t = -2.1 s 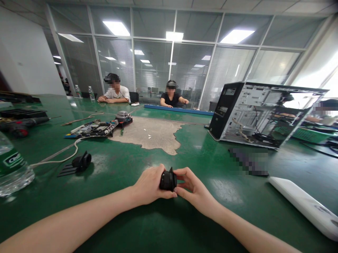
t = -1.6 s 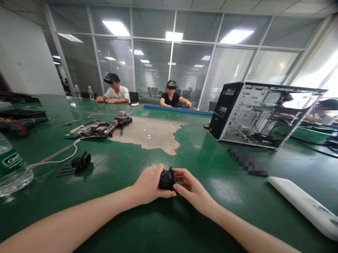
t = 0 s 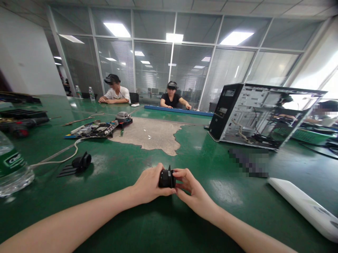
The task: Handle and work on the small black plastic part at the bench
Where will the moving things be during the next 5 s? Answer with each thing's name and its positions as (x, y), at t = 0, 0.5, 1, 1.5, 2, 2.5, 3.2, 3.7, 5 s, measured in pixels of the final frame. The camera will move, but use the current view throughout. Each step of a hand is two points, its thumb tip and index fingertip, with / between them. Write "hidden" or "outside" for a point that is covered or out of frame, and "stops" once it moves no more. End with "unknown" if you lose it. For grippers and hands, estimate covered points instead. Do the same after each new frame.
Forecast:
left hand: (174, 191)/(164, 176) (173, 184)/(162, 174) (174, 199)/(170, 169) (172, 191)/(174, 168) (170, 188)/(174, 169) stops
right hand: (176, 189)/(175, 179) (178, 182)/(179, 168) (173, 190)/(173, 176) (173, 181)/(173, 173) (173, 180)/(173, 174) (173, 179)/(174, 173) (172, 185)/(173, 175) (172, 182)/(173, 174) (173, 181)/(175, 175)

